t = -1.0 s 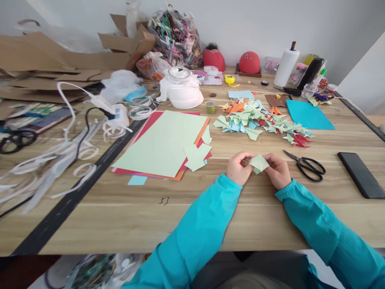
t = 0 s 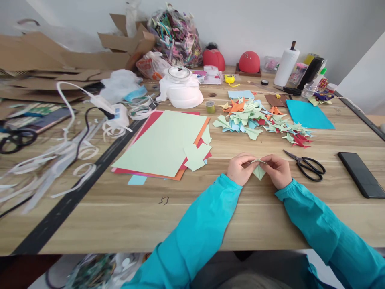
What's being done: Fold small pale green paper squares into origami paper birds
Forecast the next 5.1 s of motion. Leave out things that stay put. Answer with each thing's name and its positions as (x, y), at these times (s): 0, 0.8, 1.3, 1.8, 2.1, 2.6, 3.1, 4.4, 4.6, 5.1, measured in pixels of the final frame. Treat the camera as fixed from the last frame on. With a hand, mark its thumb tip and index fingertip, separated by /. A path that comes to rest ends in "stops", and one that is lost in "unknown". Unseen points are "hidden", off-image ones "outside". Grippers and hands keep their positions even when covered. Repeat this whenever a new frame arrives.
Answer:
left hand: (261, 162)/(261, 161) (259, 163)/(259, 162) (258, 157)/(260, 162) (256, 154)/(259, 158) (255, 154)/(258, 155) (260, 157)/(261, 159) (259, 160)/(259, 161) (263, 165)/(262, 162) (263, 165)/(262, 164) (266, 168)/(263, 164)
right hand: (260, 163)/(260, 162) (257, 165)/(258, 166) (255, 168)/(255, 167) (256, 166)/(256, 165) (262, 160)/(261, 158) (261, 160)/(262, 159) (260, 162)/(261, 160) (258, 166)/(260, 165) (258, 168)/(259, 167) (254, 173)/(257, 170)

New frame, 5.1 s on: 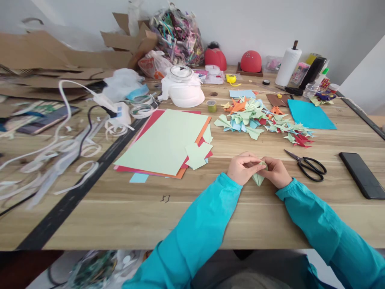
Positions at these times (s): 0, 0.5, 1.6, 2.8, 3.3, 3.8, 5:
pale green folded origami paper: (259, 173) (259, 172) (263, 164) (264, 163) (263, 168) (260, 172) (260, 172)
left hand: (268, 167)/(264, 164) (266, 165)/(263, 164) (255, 164)/(263, 160) (256, 164)/(263, 159) (260, 161)/(262, 155) (261, 160)/(262, 162) (260, 160)/(261, 161)
right hand: (255, 173)/(258, 169) (254, 172)/(258, 169) (265, 167)/(262, 161) (266, 166)/(264, 160) (259, 167)/(256, 163) (256, 173)/(254, 169) (255, 172)/(257, 170)

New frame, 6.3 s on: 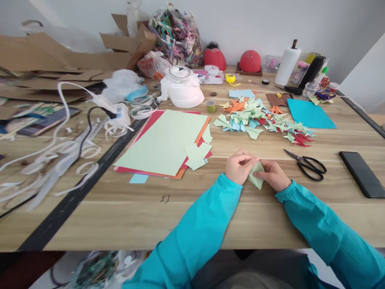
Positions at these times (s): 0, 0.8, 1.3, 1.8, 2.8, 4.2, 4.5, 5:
pale green folded origami paper: (257, 175) (261, 163) (258, 160) (257, 161) (259, 173) (262, 172) (260, 172) (256, 174)
left hand: (260, 159)/(259, 161) (258, 160)/(257, 157) (255, 158)/(254, 155) (258, 160)/(256, 157) (258, 162)/(258, 159) (248, 150)/(248, 152) (265, 165)/(261, 164) (255, 153)/(252, 165)
right hand: (253, 175)/(254, 172) (269, 154)/(261, 161) (265, 158)/(259, 158) (262, 159)/(259, 162) (257, 170)/(260, 173) (261, 169)/(265, 171) (258, 167)/(262, 171) (254, 169)/(259, 174)

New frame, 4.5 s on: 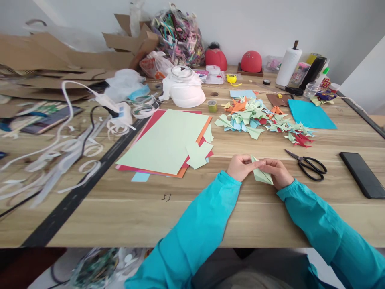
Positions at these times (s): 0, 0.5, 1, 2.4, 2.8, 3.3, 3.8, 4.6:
pale green folded origami paper: (261, 171) (257, 174) (257, 173) (256, 169) (256, 170) (256, 170) (255, 167) (258, 160)
left hand: (266, 164)/(262, 164) (256, 153)/(253, 165) (256, 152)/(255, 162) (263, 165)/(261, 164) (262, 162)/(260, 164) (256, 152)/(259, 161) (262, 162)/(258, 164) (259, 157)/(258, 157)

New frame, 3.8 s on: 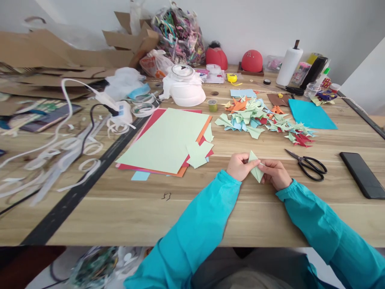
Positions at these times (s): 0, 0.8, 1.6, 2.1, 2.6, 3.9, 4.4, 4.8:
pale green folded origami paper: (256, 167) (258, 159) (260, 162) (260, 162) (258, 165) (263, 160) (264, 159) (266, 161)
left hand: (262, 161)/(259, 164) (260, 157)/(259, 157) (260, 159)/(259, 151) (259, 158)/(259, 156) (260, 157)/(258, 149) (267, 168)/(266, 166) (266, 165)/(264, 168) (268, 167)/(262, 172)
right hand: (258, 166)/(257, 172) (260, 163)/(260, 168) (267, 155)/(259, 164) (263, 159)/(262, 164) (262, 159)/(261, 166) (268, 155)/(266, 158) (267, 156)/(264, 160) (262, 161)/(263, 165)

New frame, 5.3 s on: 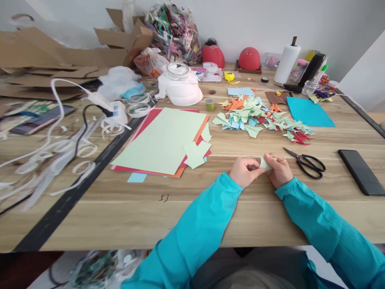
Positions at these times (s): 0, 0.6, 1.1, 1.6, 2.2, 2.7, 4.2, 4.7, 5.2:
pale green folded origami paper: (265, 164) (262, 156) (261, 157) (263, 157) (264, 156) (267, 162) (266, 161) (261, 155) (260, 157)
left hand: (271, 170)/(260, 174) (265, 161)/(261, 165) (265, 163)/(259, 167) (266, 163)/(263, 168) (265, 163)/(261, 168) (268, 168)/(263, 174) (267, 166)/(264, 170) (267, 162)/(262, 168) (266, 163)/(260, 170)
right hand: (265, 154)/(266, 163) (268, 152)/(262, 160) (261, 158)/(261, 164) (267, 152)/(265, 164) (270, 149)/(268, 160) (260, 161)/(263, 167) (267, 152)/(265, 160) (264, 156)/(268, 164) (263, 156)/(264, 166)

